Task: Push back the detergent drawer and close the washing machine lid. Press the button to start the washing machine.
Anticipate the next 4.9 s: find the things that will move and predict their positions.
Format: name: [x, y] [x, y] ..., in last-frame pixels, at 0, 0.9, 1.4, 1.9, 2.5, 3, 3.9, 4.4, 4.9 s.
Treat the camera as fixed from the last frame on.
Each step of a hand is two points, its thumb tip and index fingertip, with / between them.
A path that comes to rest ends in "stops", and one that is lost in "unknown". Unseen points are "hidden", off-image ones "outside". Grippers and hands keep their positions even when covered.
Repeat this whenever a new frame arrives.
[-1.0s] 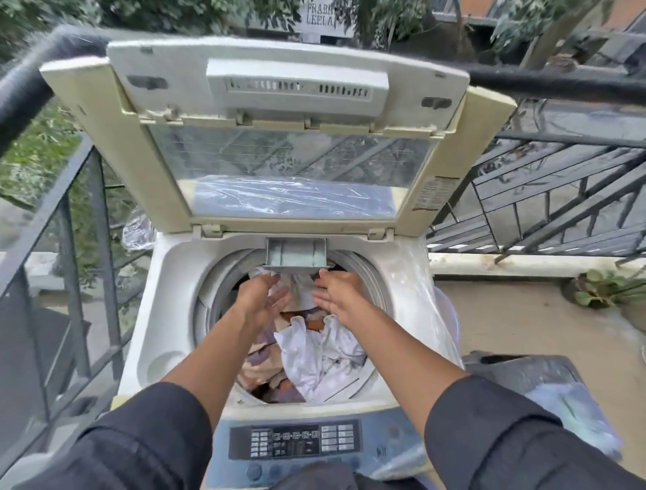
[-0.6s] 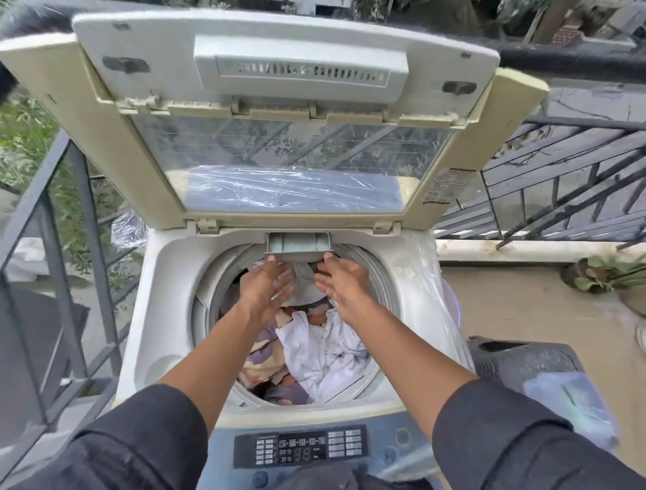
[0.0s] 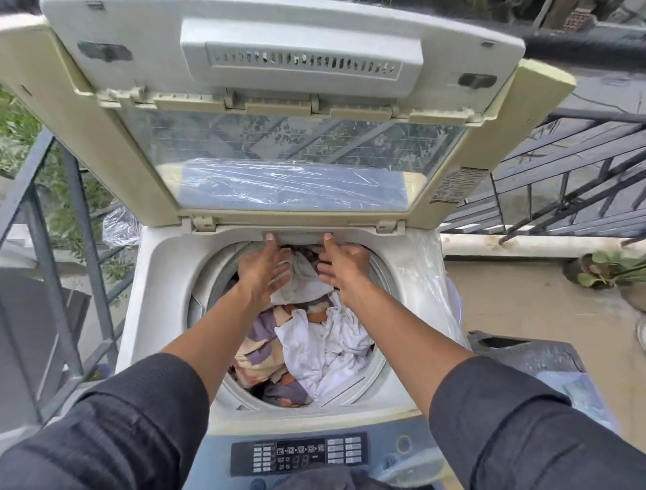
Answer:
grey detergent drawer: [300, 237] [300, 262] [300, 262] [300, 262] hidden hidden hidden hidden hidden
folding washing machine lid with window: [293, 126] [293, 126] [294, 124] [300, 144] [291, 226] [291, 288] [291, 316] stops
left hand: [273, 234]/[283, 247] [278, 186]/[283, 175] outside [283, 85]/[259, 83] [280, 356]/[278, 314] [287, 439]/[285, 412] outside/[313, 454] [299, 432]/[345, 450] [300, 427]/[341, 444]
right hand: [325, 234]/[325, 249] [325, 180]/[332, 163] [339, 8]/[350, 7] [355, 91]/[366, 86] [338, 344]/[344, 308] [326, 426]/[331, 414] [350, 475]/[360, 421] outside/[409, 446] outside/[405, 448]

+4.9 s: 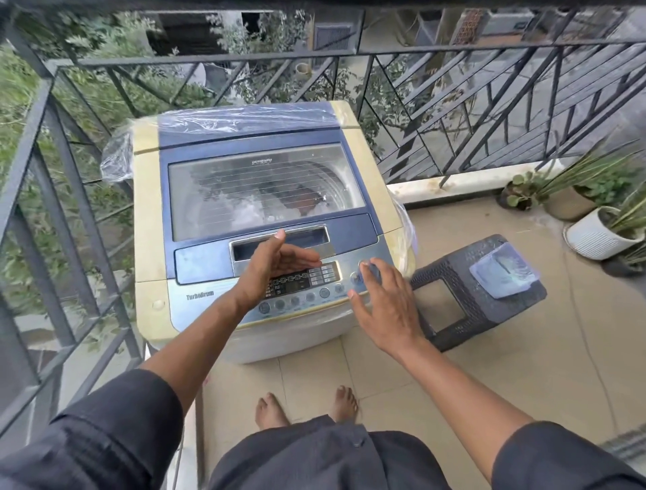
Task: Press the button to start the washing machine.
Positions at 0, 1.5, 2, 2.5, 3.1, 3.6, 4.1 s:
left hand: [281, 232]/[316, 259] [273, 234]/[307, 260] [278, 229]/[308, 261] [276, 227]/[307, 262] [276, 227]/[308, 261] [280, 231]/[308, 264] [295, 229]/[323, 262]
right hand: [354, 290]/[365, 267] [289, 327]/[288, 301] [279, 332]/[284, 301] [282, 340]/[286, 292] [282, 344]/[286, 295] [306, 338]/[316, 291] [332, 324]/[348, 279]

